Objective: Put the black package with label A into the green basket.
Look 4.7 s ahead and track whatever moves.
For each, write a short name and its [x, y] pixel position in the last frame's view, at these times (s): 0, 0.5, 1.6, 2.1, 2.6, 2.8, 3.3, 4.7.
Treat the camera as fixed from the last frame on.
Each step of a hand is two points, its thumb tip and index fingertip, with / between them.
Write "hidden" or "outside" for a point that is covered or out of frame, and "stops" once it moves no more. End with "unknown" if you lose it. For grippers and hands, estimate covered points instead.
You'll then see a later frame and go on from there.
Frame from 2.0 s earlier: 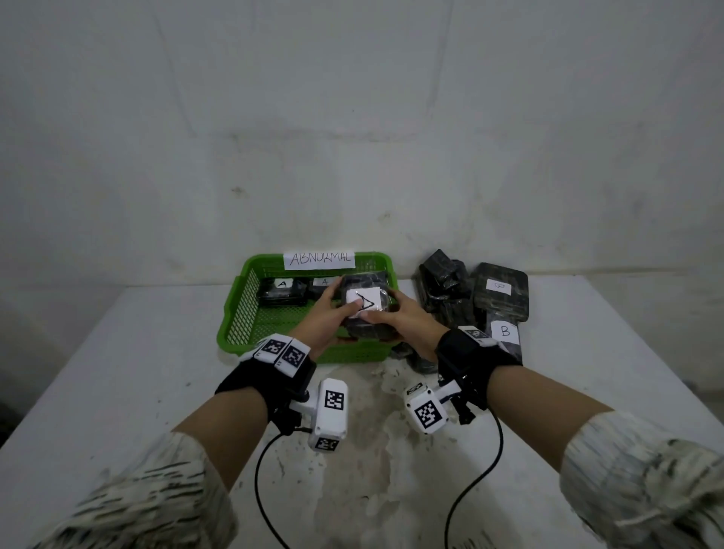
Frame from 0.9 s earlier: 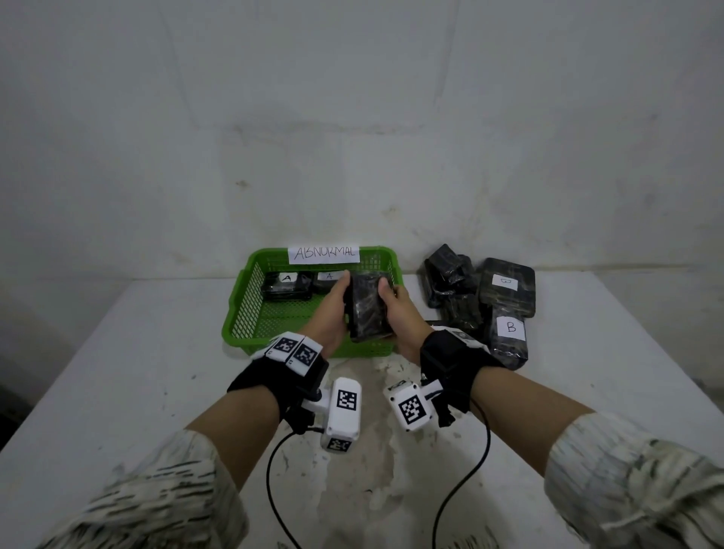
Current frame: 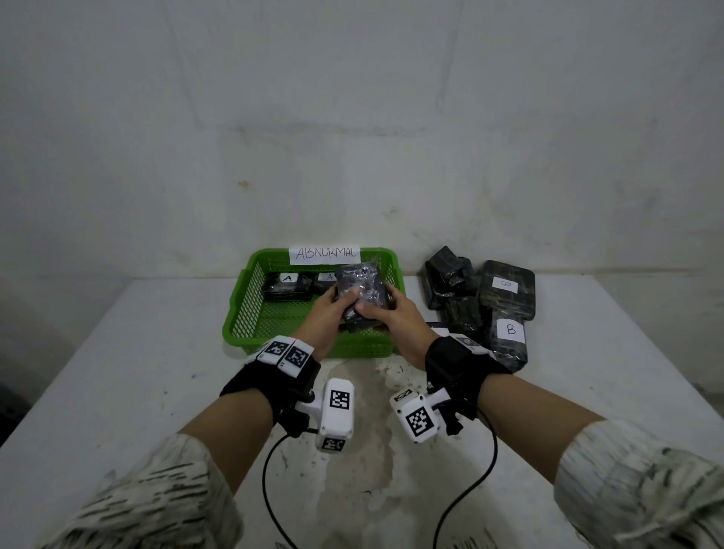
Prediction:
black wrapped package with label A: [361, 295] [369, 306] [362, 300] [366, 305] [374, 307] [367, 300] [369, 290] [360, 293]
left hand: [358, 290]/[361, 284] [349, 280]/[364, 283] [358, 291]/[343, 271] [358, 268]/[353, 276] [373, 279]/[371, 275] [362, 280]/[358, 269] [365, 285]/[350, 262] [333, 266]/[340, 277]
right hand: [356, 308]/[369, 285] [376, 275]/[383, 291] [350, 307]/[371, 280] [378, 282]/[396, 255] [375, 280]/[370, 274] [365, 288]/[366, 271] [363, 294]/[373, 267] [369, 290]/[371, 290]

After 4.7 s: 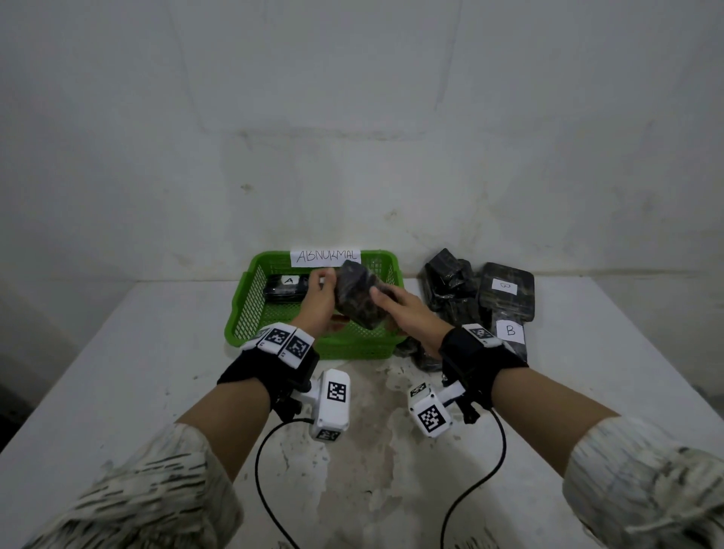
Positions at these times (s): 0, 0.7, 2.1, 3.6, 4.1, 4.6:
black wrapped package with label A: [360, 294] [367, 299] [362, 308] hidden hidden [365, 280]
left hand: [333, 267]/[341, 278] [356, 288]/[351, 282] [357, 278]/[354, 301] [284, 279]/[242, 273] [287, 278]/[242, 272] [309, 281]/[275, 269]
right hand: [369, 291]/[371, 291] [375, 282]/[373, 276] [376, 274]/[372, 306] unknown

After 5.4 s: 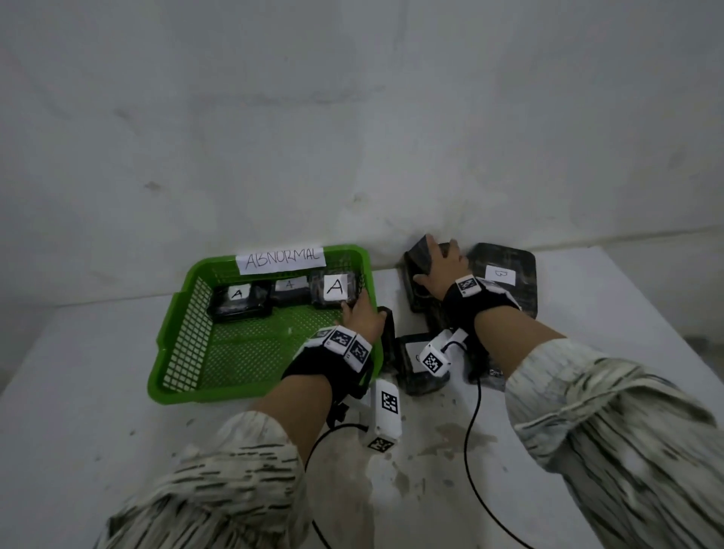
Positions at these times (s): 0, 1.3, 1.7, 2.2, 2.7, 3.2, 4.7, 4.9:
small black package with label A: [427, 256] [330, 336] [322, 348] [321, 339] [312, 359] [325, 354] stops
left hand: [384, 311]/[362, 291] [320, 319]/[321, 295] [307, 337]/[303, 311] [309, 350]/[293, 318] [302, 332]/[297, 322] [309, 332]/[306, 309] [317, 324]/[313, 313] [314, 323]/[309, 309]
right hand: [416, 277]/[431, 236] [330, 308]/[329, 309] [315, 346]/[331, 319] [312, 376]/[338, 313] [326, 349]/[309, 327] [325, 321]/[326, 315] [320, 322]/[332, 307] [322, 326]/[327, 310]

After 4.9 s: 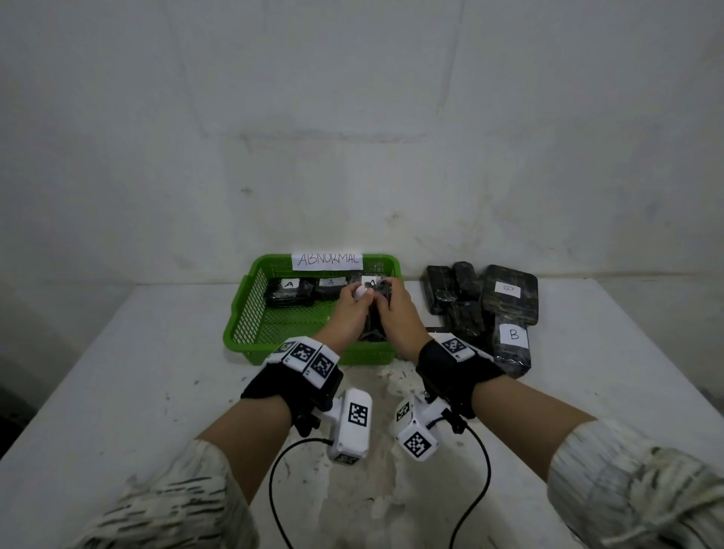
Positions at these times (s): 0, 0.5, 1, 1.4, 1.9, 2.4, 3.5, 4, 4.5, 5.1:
small black package with label A: [372, 310] [368, 305] [366, 295] [365, 297] [373, 307] [375, 305] [367, 303] [376, 306] [364, 306] [373, 310]
left hand: [370, 285]/[362, 282] [363, 293]/[356, 279] [354, 289]/[343, 276] [346, 293]/[349, 282] [373, 285]/[366, 283] [369, 291]/[360, 276] [353, 301]/[362, 299] [366, 296]/[374, 299] [343, 277]/[354, 293] [362, 292]/[367, 281]
right hand: [375, 289]/[376, 283] [364, 310]/[381, 273] [383, 283]/[390, 270] [370, 284]/[364, 286] [377, 279]/[369, 282] [372, 291]/[377, 281] [364, 298]/[372, 276] [372, 292]/[371, 284] [363, 309]/[363, 292] [376, 297]/[372, 300]

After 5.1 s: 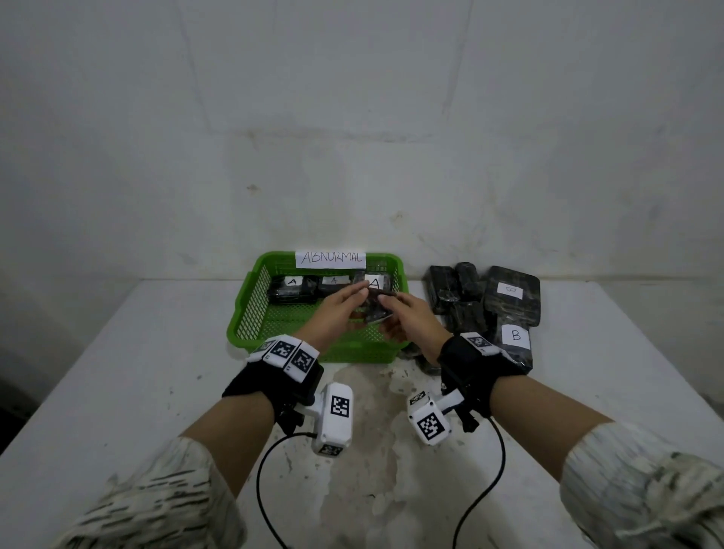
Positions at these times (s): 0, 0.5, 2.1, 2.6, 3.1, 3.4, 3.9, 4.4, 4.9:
small black package with label A: [376, 308] [373, 316] [291, 300] [280, 309] [277, 302] [280, 307] stops
long flat black package with label A: hidden hidden hidden hidden hidden [415, 328] [414, 326] [437, 289] [382, 304]
left hand: [365, 290]/[370, 279] [367, 307]/[369, 296] [262, 295]/[239, 312] [264, 297]/[256, 313] [310, 300]/[287, 303] [380, 335]/[369, 340] [385, 345]/[373, 349] [386, 341]/[375, 346] [378, 281]/[373, 269]
right hand: [379, 295]/[375, 298] [380, 302]/[373, 307] [292, 298]/[303, 306] [284, 292]/[296, 305] [378, 271]/[378, 269] [420, 309]/[418, 308] [403, 325]/[420, 342] [451, 301]/[448, 304] [394, 294]/[381, 295]

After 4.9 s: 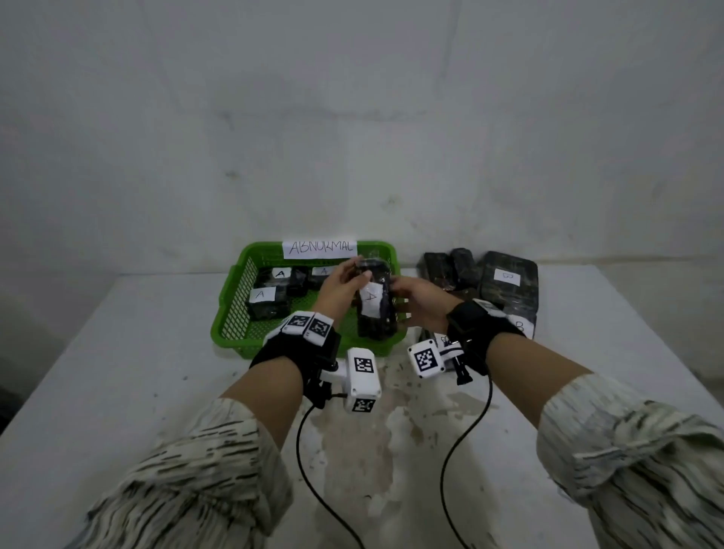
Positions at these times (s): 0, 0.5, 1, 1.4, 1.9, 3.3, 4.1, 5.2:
long flat black package with label A: [374, 299] [362, 299] [368, 299] [368, 300] [359, 301] [353, 303] [354, 306] [348, 311]
left hand: [370, 275]/[364, 261] [352, 273]/[347, 258] [363, 298]/[358, 267] [363, 301]/[355, 273] [344, 293]/[344, 280] [350, 296]/[342, 275] [343, 311]/[338, 279] [345, 298]/[327, 288]
right hand: [387, 287]/[373, 289] [356, 270]/[351, 272] [366, 291]/[359, 282] [364, 314]/[360, 292] [359, 285]/[358, 270] [348, 315]/[348, 283] [366, 282]/[363, 284] [350, 329]/[348, 294]

